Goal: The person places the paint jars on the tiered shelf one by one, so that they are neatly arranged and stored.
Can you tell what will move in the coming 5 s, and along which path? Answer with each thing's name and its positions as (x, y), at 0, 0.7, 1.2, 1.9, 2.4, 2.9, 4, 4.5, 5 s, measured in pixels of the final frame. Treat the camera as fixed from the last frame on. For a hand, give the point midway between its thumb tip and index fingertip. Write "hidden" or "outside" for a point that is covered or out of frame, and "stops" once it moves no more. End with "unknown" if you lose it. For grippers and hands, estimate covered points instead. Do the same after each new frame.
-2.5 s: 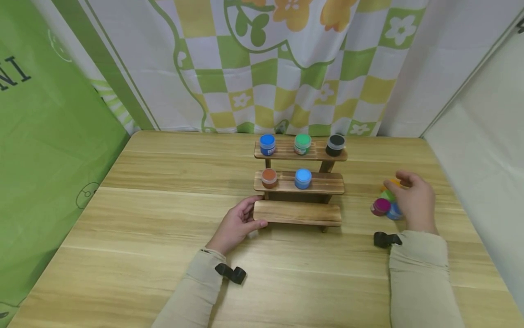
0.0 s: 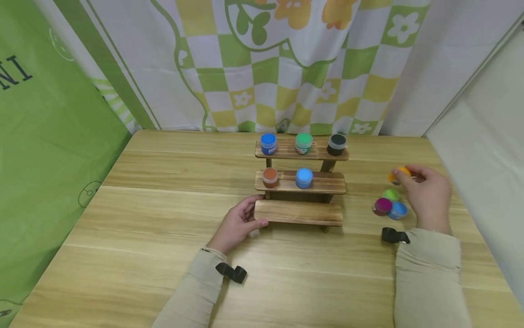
orange paint jar: (399, 175) (389, 171) (375, 173) (352, 178) (346, 179) (340, 179) (337, 179) stops
right hand: (400, 168) (393, 165) (376, 168) (352, 173) (346, 174) (339, 176) (342, 175) (356, 179) (368, 188)

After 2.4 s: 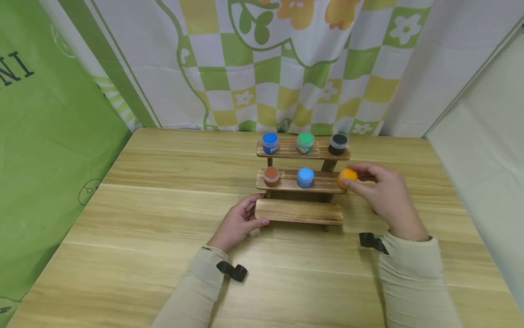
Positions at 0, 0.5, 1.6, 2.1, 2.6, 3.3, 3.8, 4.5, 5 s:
right hand: (347, 174) (340, 176) (343, 174) (357, 179) (369, 188) (391, 195) (399, 199) (398, 208) (399, 210)

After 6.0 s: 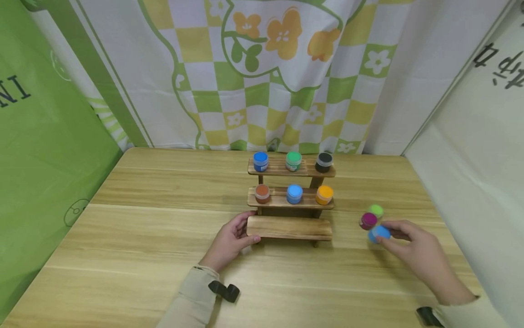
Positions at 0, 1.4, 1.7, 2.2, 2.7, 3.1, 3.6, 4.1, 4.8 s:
light blue paint jar: (379, 235) (338, 232) (329, 231) (318, 231) (305, 229) (294, 228) (280, 225) (273, 224) (264, 223)
right hand: (379, 230) (340, 229) (331, 227) (319, 228) (306, 227) (294, 225) (282, 223) (275, 221) (266, 221)

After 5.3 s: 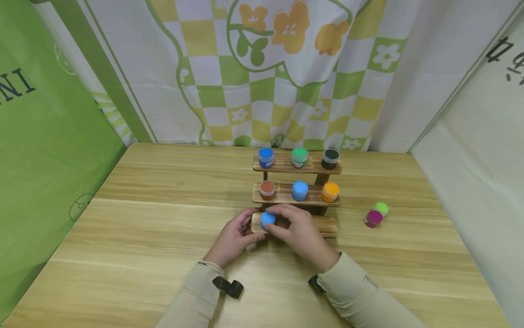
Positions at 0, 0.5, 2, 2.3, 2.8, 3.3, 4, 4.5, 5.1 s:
right hand: (269, 219) (269, 221) (309, 222) (317, 219) (330, 214) (340, 210) (353, 211) (364, 212) (369, 213)

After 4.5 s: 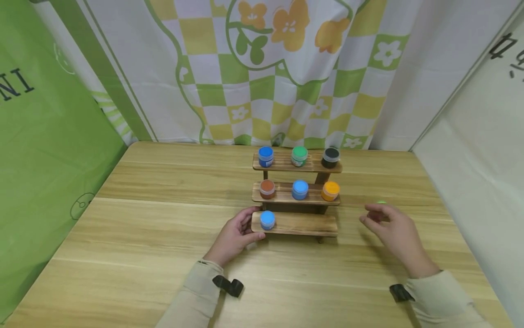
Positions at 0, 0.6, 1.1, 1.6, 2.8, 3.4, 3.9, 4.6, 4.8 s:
magenta paint jar: hidden (375, 216) (378, 217) (377, 219) (371, 224) (362, 225) (352, 224) (333, 224) (328, 224)
right hand: (365, 211) (370, 212) (374, 212) (377, 216) (371, 220) (365, 222) (354, 221) (336, 219) (332, 219)

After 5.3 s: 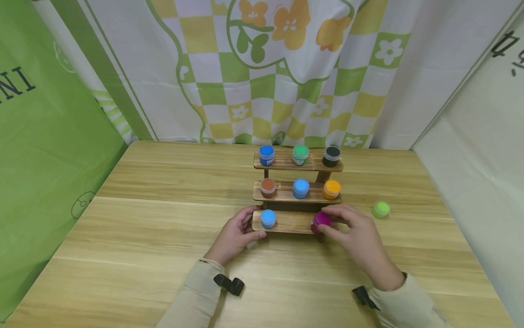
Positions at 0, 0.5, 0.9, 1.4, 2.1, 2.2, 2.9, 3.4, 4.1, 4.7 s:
magenta paint jar: (321, 222) (312, 221) (306, 220) (302, 219) stops
right hand: (324, 218) (315, 218) (309, 217) (304, 217) (304, 218) (305, 217) (325, 210) (333, 210) (344, 204) (359, 195)

